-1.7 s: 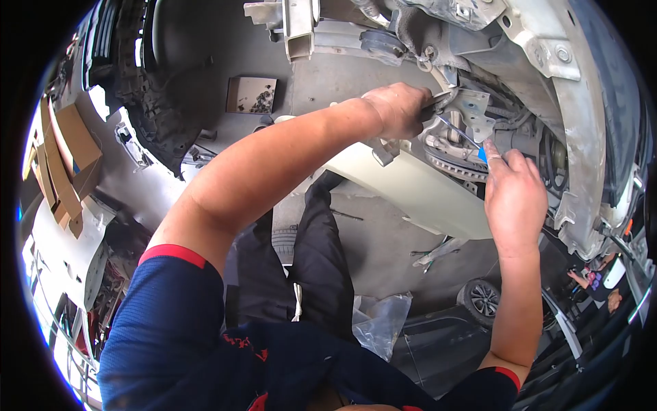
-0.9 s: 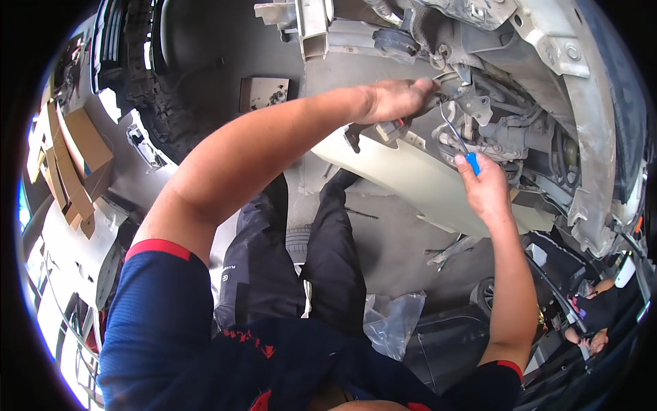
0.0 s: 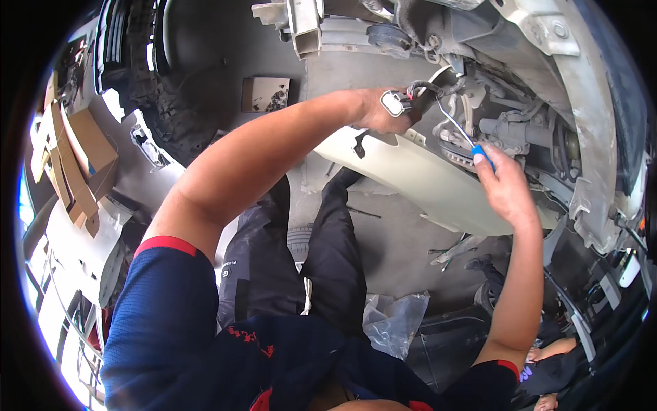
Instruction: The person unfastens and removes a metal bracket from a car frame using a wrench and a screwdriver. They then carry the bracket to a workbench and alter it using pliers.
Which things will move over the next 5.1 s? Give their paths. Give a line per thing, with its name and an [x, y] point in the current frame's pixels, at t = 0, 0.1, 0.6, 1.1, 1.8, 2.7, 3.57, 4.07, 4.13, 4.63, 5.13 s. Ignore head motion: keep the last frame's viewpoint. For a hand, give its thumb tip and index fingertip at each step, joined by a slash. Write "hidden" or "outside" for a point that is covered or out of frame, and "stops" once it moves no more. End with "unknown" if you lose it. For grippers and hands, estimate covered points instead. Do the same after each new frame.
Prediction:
silver metal bracket: [443, 80] [444, 78] [449, 84] [452, 88] [450, 88] [431, 117] [311, 194] [344, 176] [355, 172] stops
blue-handled screwdriver: [472, 146] [475, 143] [477, 135] [475, 149] [478, 128] [487, 136] [321, 266] [303, 269] [305, 263] [327, 205] [315, 197]
left hand: [412, 113]/[415, 115] [407, 116]/[410, 115] [411, 118]/[412, 111] [411, 114]/[412, 106] [411, 131]/[408, 119] [403, 156]/[400, 150] [308, 233]/[320, 219] [324, 235]/[331, 221] [316, 240]/[318, 226] [272, 206]/[269, 200] [254, 197]/[257, 192]
right hand: [479, 154]/[477, 147] [481, 155]/[480, 150] [481, 149]/[480, 145] [476, 156]/[477, 161] [476, 136]/[477, 143] [483, 152]/[491, 150] [324, 267]/[319, 268] [308, 272]/[305, 270] [310, 267]/[306, 266] [322, 213]/[319, 214] [278, 310]/[277, 309]

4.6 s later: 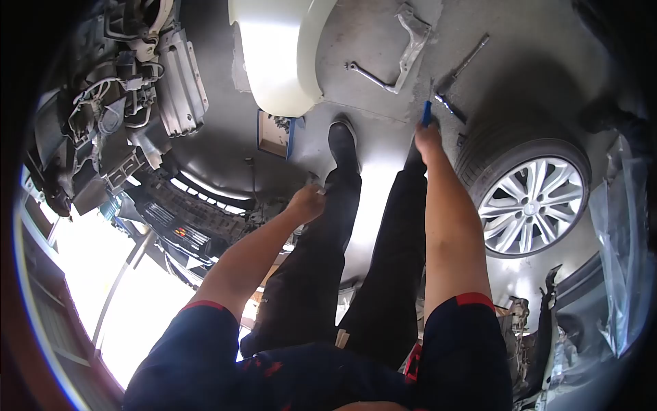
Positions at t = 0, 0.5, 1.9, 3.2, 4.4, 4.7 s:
blue-handled screwdriver: [428, 107] [408, 116] stops
black metal bracket: hidden hidden hidden [77, 358] [67, 327] [79, 337]
small white sticker: hidden hidden hidden hidden [118, 376] [161, 407]
left hand: [320, 196]/[321, 194] [236, 227]/[240, 220] [40, 165]/[74, 125] [81, 339]/[77, 336] [76, 318]/[73, 304] [77, 331]/[83, 325]
right hand: [416, 123]/[422, 128] [458, 313]/[454, 313] unknown

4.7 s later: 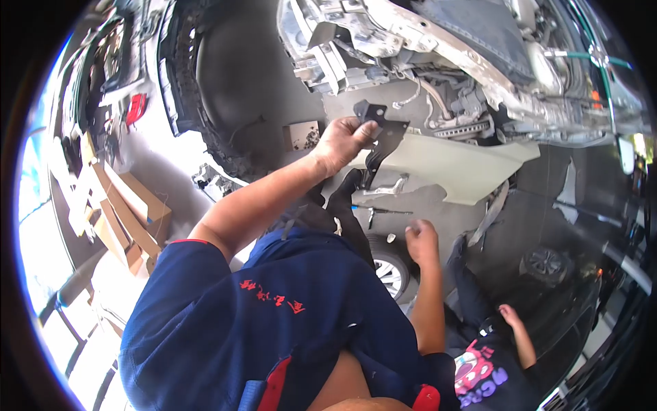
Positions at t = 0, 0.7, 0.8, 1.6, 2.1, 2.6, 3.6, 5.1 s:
silver metal bracket: [388, 189] [388, 189] [388, 189] [393, 187] [399, 200] [381, 214] [330, 226] [324, 235]
black metal bracket: [384, 138] [392, 204] [380, 208] [346, 191] stops
small white sticker: [391, 238] hidden hidden hidden hidden [421, 159] stops
left hand: [376, 123]/[375, 135] [394, 195]/[393, 198] [388, 202]/[386, 203] [352, 184]/[347, 185] [374, 188]/[377, 183] [391, 197]/[392, 198] [320, 210]/[326, 210] [314, 230]/[316, 227]
right hand: [409, 227]/[414, 222] [376, 229]/[384, 224] [364, 228]/[372, 224] [385, 186]/[392, 192] [399, 199]/[394, 197] [389, 219]/[377, 212] unknown

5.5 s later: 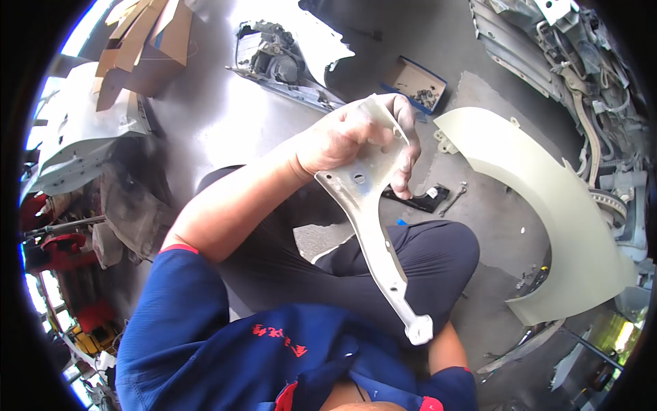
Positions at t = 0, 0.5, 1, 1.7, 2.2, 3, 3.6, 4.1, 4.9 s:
silver metal bracket: [370, 216] [362, 274] [346, 334] [300, 26] [49, 149] hidden hidden hidden hidden
left hand: [390, 135]/[407, 127] [372, 157]/[410, 134] [305, 260]/[386, 225] outside [48, 152]/[50, 132] unknown

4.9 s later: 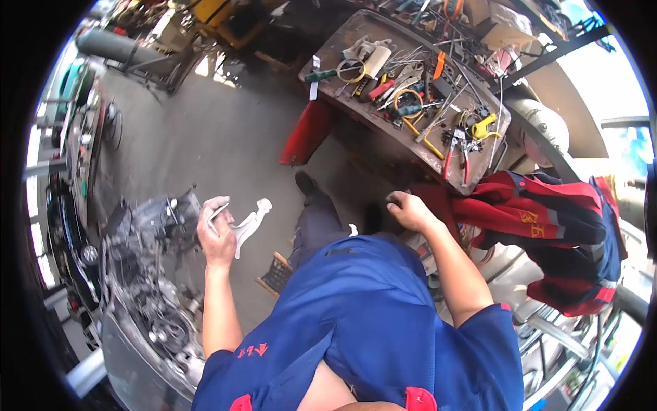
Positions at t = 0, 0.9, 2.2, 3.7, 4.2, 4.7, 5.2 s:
silver metal bracket: [246, 226] [286, 130] [194, 180] [204, 137] [195, 123] [169, 92] [169, 76]
metal pliers: hidden hidden hidden [471, 60] [325, 89] [242, 37] [178, 96]
left hand: [225, 211]/[227, 200] [284, 130]/[286, 129] [194, 185]/[196, 177] [195, 121]/[204, 111] [188, 106]/[198, 96] [156, 88]/[158, 65] [136, 99]/[143, 71]
right hand: [391, 205]/[392, 200] [327, 206]/[330, 205] [429, 62]/[433, 53] [493, 40]/[477, 30] [340, 64]/[312, 68] [238, 29]/[246, 30] [178, 120]/[198, 81]

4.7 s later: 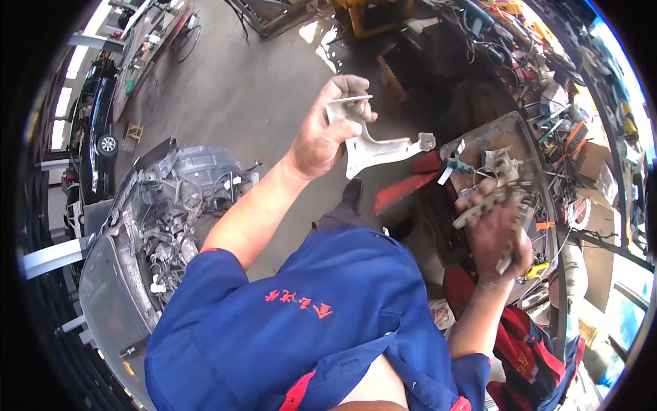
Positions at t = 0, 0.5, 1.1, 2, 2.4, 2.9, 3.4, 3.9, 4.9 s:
silver metal bracket: [375, 150] [402, 148] [385, 140] [390, 135] [389, 134] [389, 142] [385, 136] [383, 135] [411, 135]
metal pliers: [508, 206] [378, 159] [367, 151] [371, 145] [372, 143] [372, 149] [369, 148] [364, 150] [394, 162]
left hand: [356, 126]/[366, 85] [324, 126]/[344, 78] [326, 125]/[343, 75] [331, 117]/[351, 72] [331, 116]/[353, 73] [338, 119]/[359, 70] [339, 119]/[356, 70] [338, 120]/[350, 72] [355, 140]/[378, 91]
right hand: [527, 232]/[502, 172] [373, 202]/[413, 162] [358, 196]/[397, 155] [362, 190]/[398, 152] [362, 189]/[396, 151] [364, 192]/[390, 162] [359, 193]/[380, 166] [356, 194]/[374, 175] [395, 196]/[417, 161]

